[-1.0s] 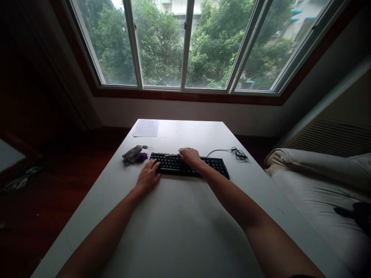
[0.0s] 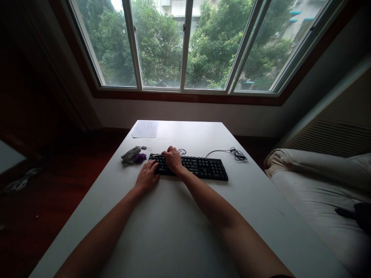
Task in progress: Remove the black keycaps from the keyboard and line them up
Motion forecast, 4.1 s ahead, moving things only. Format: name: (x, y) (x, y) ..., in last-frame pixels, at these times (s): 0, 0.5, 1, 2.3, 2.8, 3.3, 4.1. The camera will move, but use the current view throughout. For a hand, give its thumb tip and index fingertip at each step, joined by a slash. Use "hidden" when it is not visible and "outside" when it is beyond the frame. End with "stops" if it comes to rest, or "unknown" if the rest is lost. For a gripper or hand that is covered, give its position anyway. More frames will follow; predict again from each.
thin metal keycap puller tool with brush tip: (159, 154) (172, 156) (180, 157) (192, 158) (195, 159) (186, 158) (192, 162)
right hand: (166, 155)/(164, 155) (180, 158)/(175, 157) (188, 161)/(183, 159) (200, 160)/(194, 158) (202, 159)/(199, 158) (195, 162)/(188, 159) (200, 161)/(196, 161)

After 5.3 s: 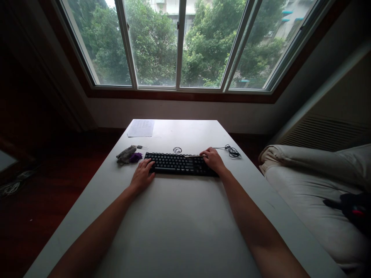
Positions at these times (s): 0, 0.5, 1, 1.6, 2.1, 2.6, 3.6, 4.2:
thin metal keycap puller tool with brush tip: (196, 157) (194, 156) (203, 157) (211, 157) (211, 157) (224, 161) (217, 161) (220, 160)
right hand: (204, 156)/(200, 156) (200, 156)/(200, 156) (210, 154)/(211, 157) (217, 154)/(217, 157) (217, 155)/(217, 156) (227, 158)/(227, 158) (225, 156)/(222, 157) (228, 155)/(226, 156)

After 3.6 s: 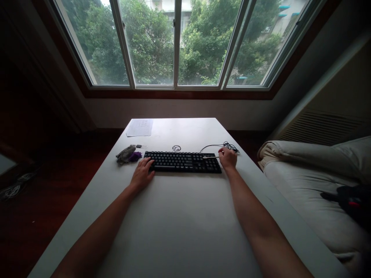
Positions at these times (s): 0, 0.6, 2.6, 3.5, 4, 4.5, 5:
thin metal keycap puller tool with brush tip: (215, 158) (217, 157) (231, 145) (215, 153) (217, 153) (212, 153) (217, 148)
right hand: (222, 153)/(220, 153) (225, 152)/(223, 152) (223, 147)/(222, 153) (213, 155)/(214, 156) (214, 156)/(216, 155) (215, 154)/(215, 157) (219, 154)/(216, 152)

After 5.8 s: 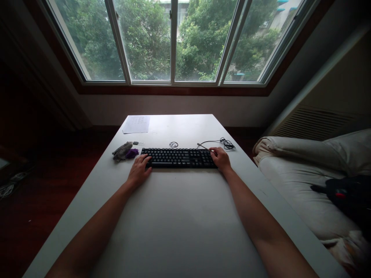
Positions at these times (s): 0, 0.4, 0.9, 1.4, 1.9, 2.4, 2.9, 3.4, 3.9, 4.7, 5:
thin metal keycap puller tool with brush tip: (207, 149) (212, 149) (211, 152) (215, 152) (208, 152) (198, 153) (194, 152) (190, 153) (187, 153) stops
right hand: (212, 153)/(210, 150) (218, 152)/(215, 149) (216, 152)/(214, 153) (220, 150)/(218, 151) (213, 150)/(211, 151) (205, 153)/(202, 152) (202, 154)/(200, 152) (194, 158)/(192, 152) (190, 160)/(188, 152) (189, 161)/(188, 152) (187, 161)/(186, 153)

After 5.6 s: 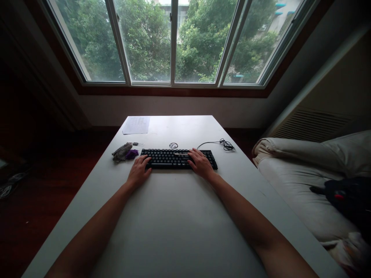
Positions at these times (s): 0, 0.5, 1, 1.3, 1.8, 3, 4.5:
right hand: (189, 161)/(186, 153) (194, 159)/(188, 153) stops

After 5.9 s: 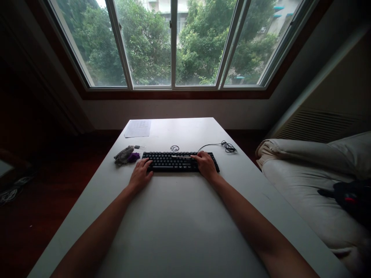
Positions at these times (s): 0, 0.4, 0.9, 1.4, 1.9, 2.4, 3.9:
thin metal keycap puller tool with brush tip: (184, 156) (179, 157) (158, 155) (161, 155) (195, 155) (185, 163) (150, 158)
left hand: (151, 171)/(153, 161) (151, 172)/(153, 162) (144, 166)/(144, 161) (143, 166)/(143, 161) (143, 167)/(143, 162) (143, 167)/(143, 161) (143, 166)/(141, 159)
right hand: (198, 159)/(191, 156) (192, 159)/(184, 156) (170, 157)/(163, 155) (173, 157)/(167, 155) (209, 156)/(201, 153) (198, 161)/(196, 160) (156, 160)/(152, 158)

